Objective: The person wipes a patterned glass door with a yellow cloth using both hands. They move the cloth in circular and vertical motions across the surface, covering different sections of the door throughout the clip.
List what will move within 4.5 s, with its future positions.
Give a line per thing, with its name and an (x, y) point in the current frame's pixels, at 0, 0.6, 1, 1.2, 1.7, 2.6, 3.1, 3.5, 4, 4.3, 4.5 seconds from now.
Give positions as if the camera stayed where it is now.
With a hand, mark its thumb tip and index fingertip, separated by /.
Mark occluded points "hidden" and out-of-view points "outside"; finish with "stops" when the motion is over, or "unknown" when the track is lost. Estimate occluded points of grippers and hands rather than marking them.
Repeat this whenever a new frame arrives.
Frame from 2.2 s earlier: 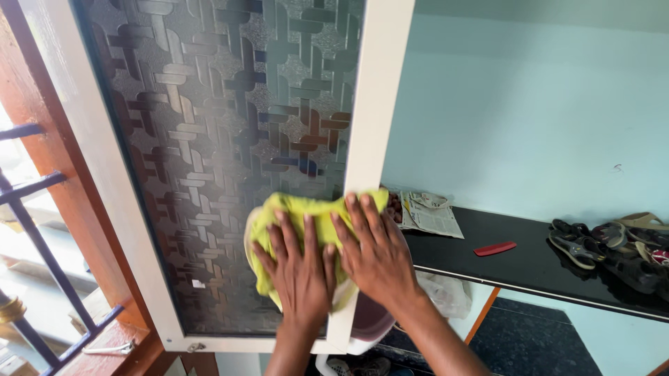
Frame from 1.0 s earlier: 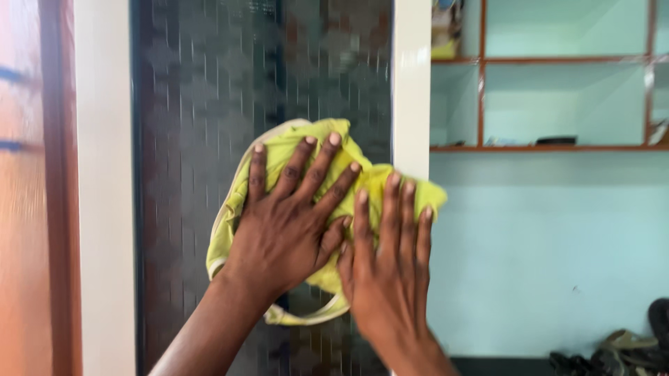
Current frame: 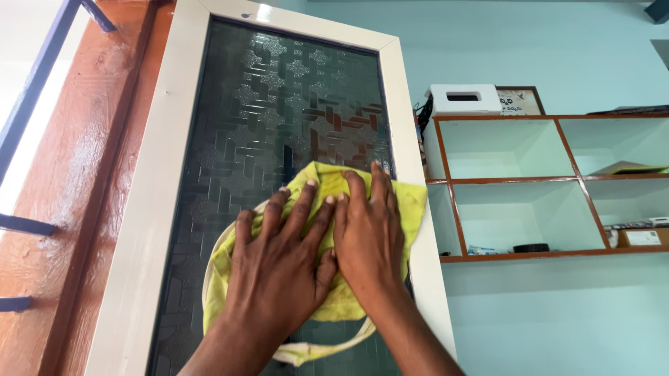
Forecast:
yellow cloth: (316, 249) (322, 195) (307, 164) (287, 160) (242, 172) (240, 194) (268, 140) (339, 148) (358, 165) (358, 190) (359, 206)
left hand: (326, 253)/(325, 198) (327, 191)/(318, 146) (301, 159)/(285, 112) (240, 148)/(218, 103) (192, 178)/(144, 124) (220, 246)/(203, 183) (271, 184)/(234, 130) (345, 175)/(314, 129) (353, 194)/(344, 144) (352, 217)/(344, 167) (350, 239)/(343, 187)
right hand: (342, 198)/(351, 176) (338, 175)/(350, 145) (318, 144)/(335, 114) (281, 140)/(306, 109) (224, 152)/(232, 118) (212, 183)/(217, 144) (242, 124)/(249, 92) (322, 124)/(339, 93) (356, 143)/(378, 117) (365, 163)/(392, 136) (366, 182)/(395, 151)

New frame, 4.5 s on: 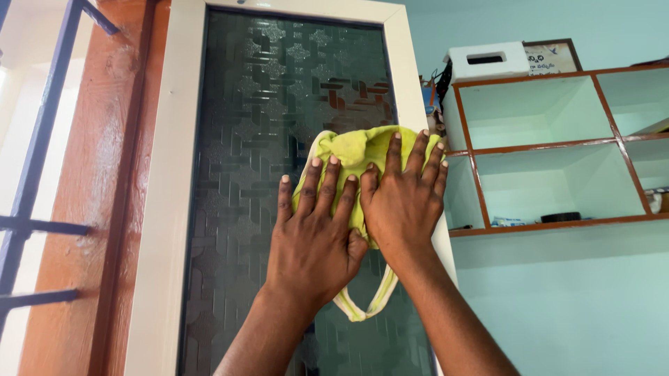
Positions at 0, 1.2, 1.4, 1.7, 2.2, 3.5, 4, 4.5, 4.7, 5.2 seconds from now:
yellow cloth: (364, 194) (367, 254) (340, 235) (291, 214) (243, 206) (178, 310) (202, 364) (278, 346) (304, 326) (347, 291)
left hand: (355, 229)/(346, 177) (418, 230)/(401, 178) (389, 211)/(373, 159) (334, 190)/(320, 136) (270, 170)/(247, 122) (181, 332)/(141, 272) outside/(200, 365) outside/(281, 350) outside/(311, 322) (373, 334)/(343, 282)
right hand: (371, 169)/(399, 135) (369, 299)/(420, 235) (348, 280)/(384, 215) (293, 258)/(327, 193) (252, 247)/(272, 191) (191, 270)/(185, 227) (196, 344)/(185, 307) (268, 328)/(258, 291) (297, 298)/(290, 264) (353, 247)/(348, 211)

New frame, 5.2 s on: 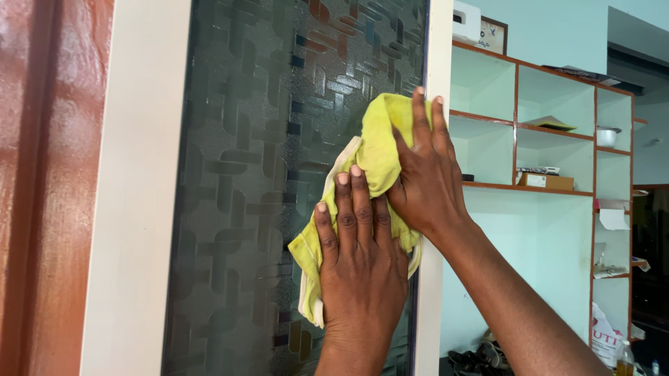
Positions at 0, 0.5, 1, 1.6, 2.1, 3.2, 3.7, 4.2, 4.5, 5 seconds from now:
yellow cloth: (368, 201) (372, 210) (381, 234) (378, 279) (365, 308) (308, 207) (246, 166) (204, 179) (203, 197) (193, 237)
left hand: (396, 242)/(371, 191) (397, 248)/(377, 204) (408, 277)/(388, 231) (411, 319)/(387, 265) (403, 324)/(378, 272) (339, 180)/(305, 128) (220, 160)/(188, 94) (173, 185)/(132, 126) (172, 218)/(122, 156) (171, 267)/(119, 212)
right hand: (378, 158)/(378, 119) (383, 162)/(416, 111) (379, 195)/(425, 136) (411, 228)/(426, 182) (413, 274)/(425, 235) (337, 201)/(385, 155) (260, 122)/(270, 73) (202, 132)/(208, 72) (199, 152)/(200, 90) (195, 192)/(195, 128)

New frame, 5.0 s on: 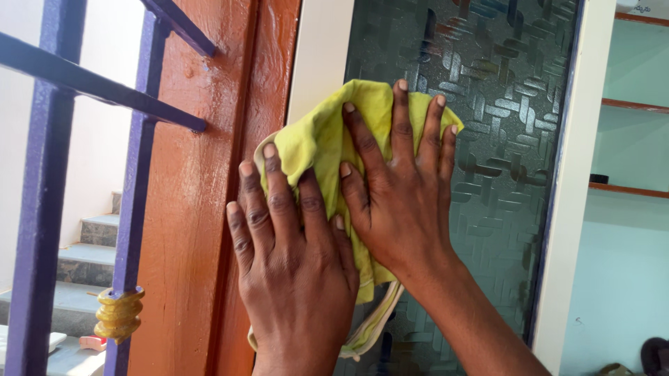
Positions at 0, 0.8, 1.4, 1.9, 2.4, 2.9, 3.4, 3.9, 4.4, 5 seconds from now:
yellow cloth: (345, 201) (344, 264) (347, 293) (377, 289) (423, 260) (471, 197) (494, 184) (498, 201) (505, 230) (506, 256)
left hand: (332, 221)/(299, 175) (327, 298)/(289, 260) (344, 338)/(301, 292) (378, 327)/(360, 288) (423, 293)/(402, 242) (475, 220)/(459, 169) (502, 193)/(492, 140) (507, 210)/(496, 156) (512, 241)/(502, 184) (516, 267)/(503, 213)
right hand: (345, 165)/(350, 111) (335, 246)/(337, 189) (337, 289)/(330, 230) (364, 289)/(358, 258) (417, 242)/(412, 190) (488, 166)/(502, 113) (524, 150)/(547, 102) (534, 169)/(562, 129) (538, 198)/(565, 154) (538, 227)/(568, 184)

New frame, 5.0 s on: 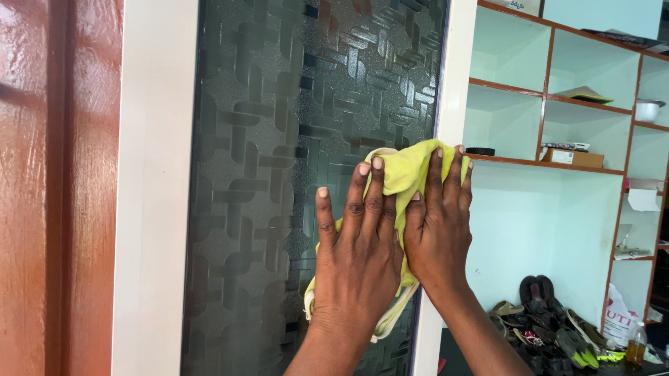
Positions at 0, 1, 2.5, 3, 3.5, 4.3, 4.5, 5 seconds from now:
yellow cloth: (389, 225) (396, 292) (360, 337) (243, 250) (197, 236) (202, 335) (205, 351) outside
left hand: (395, 234)/(383, 183) (402, 296)/(388, 255) (375, 336)/(367, 294) (215, 258)/(175, 186) (194, 274)/(139, 203) outside/(129, 329) outside/(128, 349) outside
right hand: (417, 194)/(440, 153) (418, 269)/(445, 229) (370, 364)/(396, 313) (247, 256)/(255, 194) (157, 182)/(208, 108) (149, 306)/(200, 222) (144, 331)/(199, 239) outside/(197, 300)

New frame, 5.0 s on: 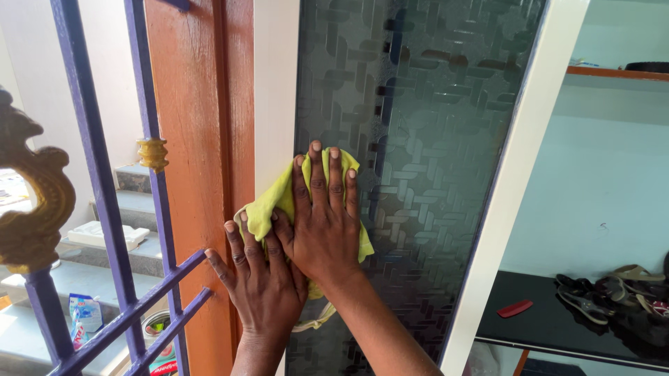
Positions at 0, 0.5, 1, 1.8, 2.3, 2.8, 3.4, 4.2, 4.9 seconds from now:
yellow cloth: (307, 225) (301, 242) (305, 243) (353, 239) (412, 225) (451, 210) (460, 225) (450, 267) (447, 276)
left hand: (292, 252)/(264, 219) (289, 273)/(263, 240) (290, 273)/(265, 241) (345, 278)/(319, 250) (400, 266)/(384, 231) (430, 258)/(419, 218) (431, 272)/(424, 233) (424, 303)/(413, 271) (425, 315)/(412, 282)
right hand: (275, 208)/(302, 157) (274, 232)/(298, 183) (273, 232)/(297, 184) (325, 236)/(325, 192) (390, 212)/(414, 164) (431, 191)/(487, 139) (441, 204)/(502, 163) (449, 245)/(492, 207) (447, 258)/(488, 220)

